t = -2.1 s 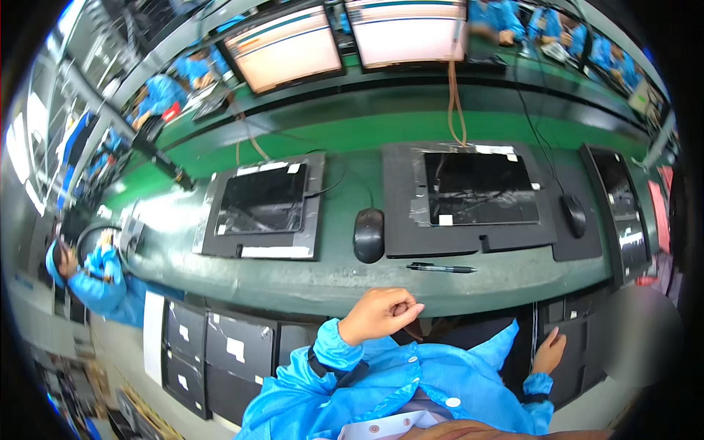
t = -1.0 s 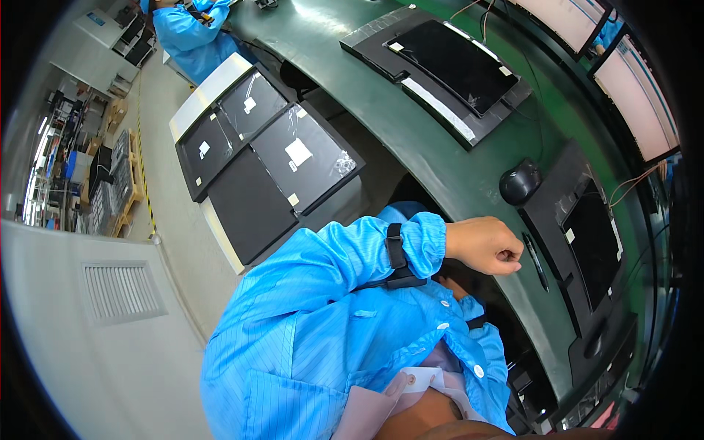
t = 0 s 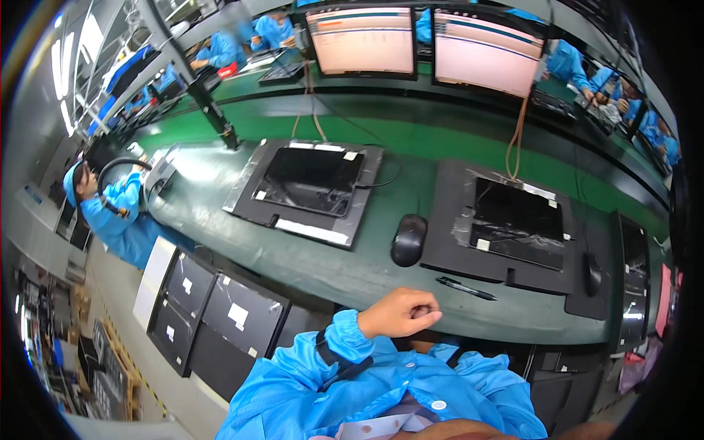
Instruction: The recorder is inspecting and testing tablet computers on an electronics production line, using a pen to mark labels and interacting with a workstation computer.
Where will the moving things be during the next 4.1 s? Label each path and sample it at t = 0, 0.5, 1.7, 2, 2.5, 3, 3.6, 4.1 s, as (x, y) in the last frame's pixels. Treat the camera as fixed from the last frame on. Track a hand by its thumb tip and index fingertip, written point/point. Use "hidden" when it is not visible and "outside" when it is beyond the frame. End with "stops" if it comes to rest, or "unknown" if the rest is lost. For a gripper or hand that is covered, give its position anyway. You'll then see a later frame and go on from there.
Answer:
right hand: (430, 349)/(436, 348) (424, 353)/(430, 352) (442, 349)/(440, 347) (442, 348)/(439, 348) (444, 347)/(439, 346) (443, 349)/(440, 349) (437, 348)/(436, 349) (434, 344)/(436, 344)

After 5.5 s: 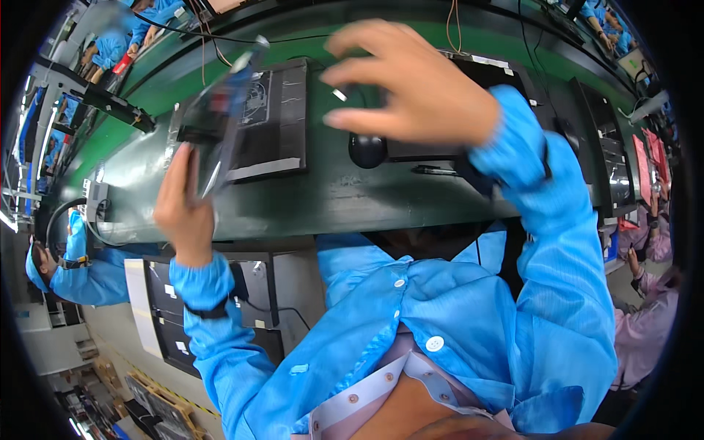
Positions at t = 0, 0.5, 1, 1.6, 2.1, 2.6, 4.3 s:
film-wrapped tablet: (220, 121) (313, 187) (343, 185) (251, 270) (246, 355) (234, 352) (234, 352)
film-wrapped tablet: (605, 118) (605, 118) (605, 118) (605, 118) (605, 118) (605, 118) (530, 101)
black pen: (436, 170) (465, 164) (429, 239) (453, 217) (435, 177) (441, 193) (441, 193)
left hand: (192, 175)/(185, 156) (311, 229)/(306, 207) (349, 228)/(350, 208) (238, 304)/(235, 284) (233, 373)/(236, 363) (249, 295)/(239, 295) (428, 203)/(443, 155)
right hand: (351, 123)/(345, 78) (472, 183)/(475, 175) (391, 234)/(392, 221) (431, 198)/(425, 186) (450, 186)/(451, 166) (465, 213)/(473, 189) (583, 130)/(571, 114)

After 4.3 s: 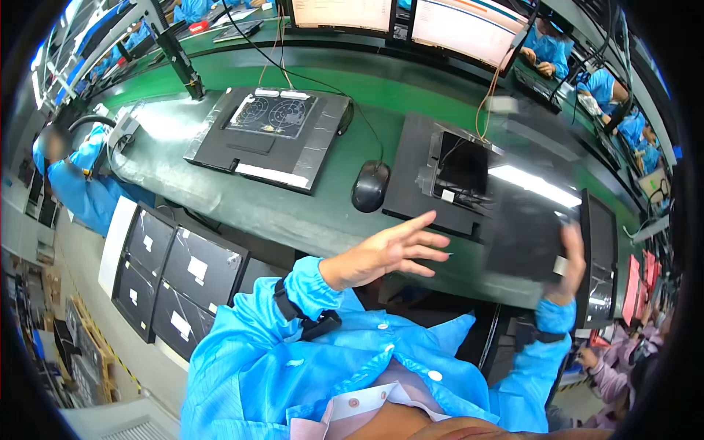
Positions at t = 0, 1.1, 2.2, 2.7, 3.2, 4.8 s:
film-wrapped tablet: (530, 198) (193, 191) hidden (210, 179) (214, 179) (259, 123)
left hand: (396, 249)/(428, 219) (181, 224)/(199, 207) unknown
right hand: (573, 235)/(566, 218) (353, 143)/(353, 133) (272, 191)/(276, 180) (278, 191)/(281, 180) (283, 193)/(283, 180) (302, 160)/(298, 147)

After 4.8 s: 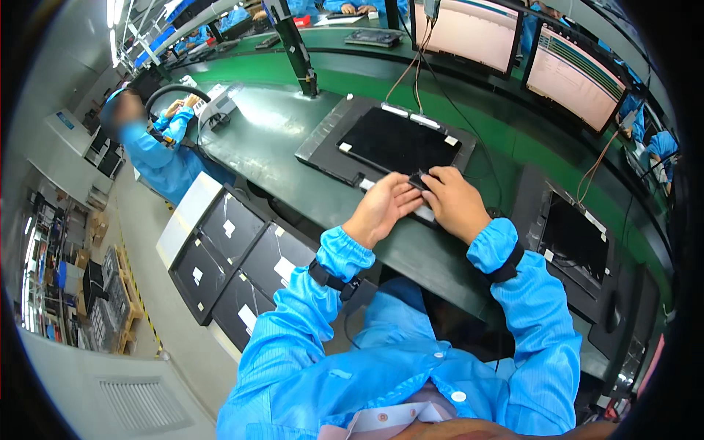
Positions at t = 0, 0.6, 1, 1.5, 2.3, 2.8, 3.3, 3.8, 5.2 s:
film-wrapped tablet: (574, 236) (574, 236) (574, 236) (574, 236) (589, 252) (458, 250) (452, 285) (452, 287) (393, 256)
black pen: (511, 303) (511, 303) (511, 303) (511, 303) (511, 303) (507, 305) (502, 306) (480, 325) (516, 278)
black cable with silver plug: hidden hidden (610, 272) (610, 272) (620, 267) (589, 295) stops
left hand: (401, 172)/(415, 177) (373, 172)/(351, 126) (364, 171)/(351, 129) (397, 192)/(395, 150) (568, 270)/(596, 247) (443, 259)/(447, 238) (441, 294)/(448, 281) (441, 292)/(447, 281) (378, 250)/(402, 242)
right hand: (431, 192)/(429, 178) (431, 196)/(440, 185) (424, 195)/(432, 190) (571, 268)/(571, 259) (622, 274)/(626, 270) (526, 306)/(530, 293) (482, 291)/(483, 284) (461, 304)/(464, 300) outside

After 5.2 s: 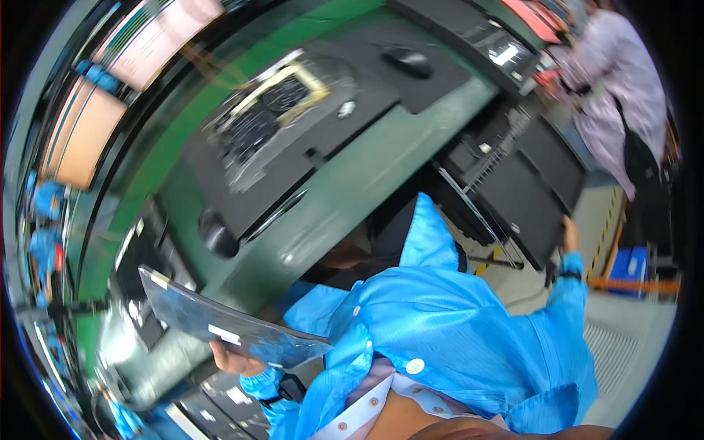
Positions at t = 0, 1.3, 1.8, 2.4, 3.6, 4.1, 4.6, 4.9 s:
film-wrapped tablet: (225, 324) (272, 411) (244, 415) outside (242, 389) (239, 393) stops
black foam tray: (530, 189) (184, 317) (203, 365) (211, 428) (265, 412) (266, 418) (253, 416) (253, 416)
left hand: (208, 346)/(210, 318) (278, 419)/(273, 406) (248, 424)/(243, 413) outside (251, 398)/(245, 411) (308, 380)/(275, 395) (295, 390)/(263, 400) (298, 383)/(273, 362)
right hand: (566, 217)/(561, 216) (234, 228)/(228, 232) (238, 289)/(225, 276) (255, 402)/(253, 390) (277, 361)/(298, 355) (264, 365)/(279, 365) (274, 366)/(281, 356) (323, 319)/(300, 301)

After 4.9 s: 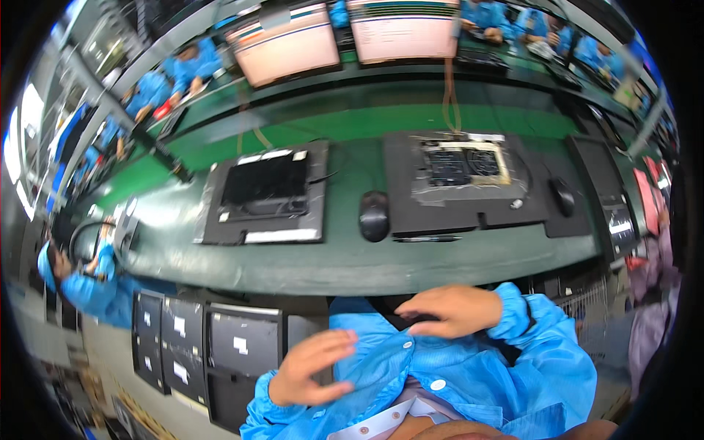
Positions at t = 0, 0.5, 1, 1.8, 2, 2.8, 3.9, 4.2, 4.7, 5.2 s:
film-wrapped tablet: (619, 228) (619, 228) (619, 228) (619, 228) (619, 228) (619, 228) (539, 195) (414, 273) (402, 303) (404, 303)
black cable with silver plug: (517, 203) (517, 203) (517, 203) (517, 203) (517, 203) (517, 203) hidden hidden (455, 266) (460, 270)
left hand: (349, 371)/(349, 339) (459, 282)/(467, 269) (457, 284)/(461, 274) (455, 280)/(458, 271) (450, 278)/(454, 270) (448, 271)/(451, 267) (524, 300)/(510, 236) (393, 296)/(397, 273) (367, 317)/(366, 309) (371, 316)/(372, 307)
right hand: (416, 332)/(405, 309) (557, 198)/(565, 180) (552, 199)/(559, 180) (555, 196)/(560, 179) (579, 200)/(584, 186) (594, 202)/(601, 201) (618, 97)/(589, 126) (519, 204)/(516, 189) (471, 265)/(464, 258) (475, 269)/(470, 262)

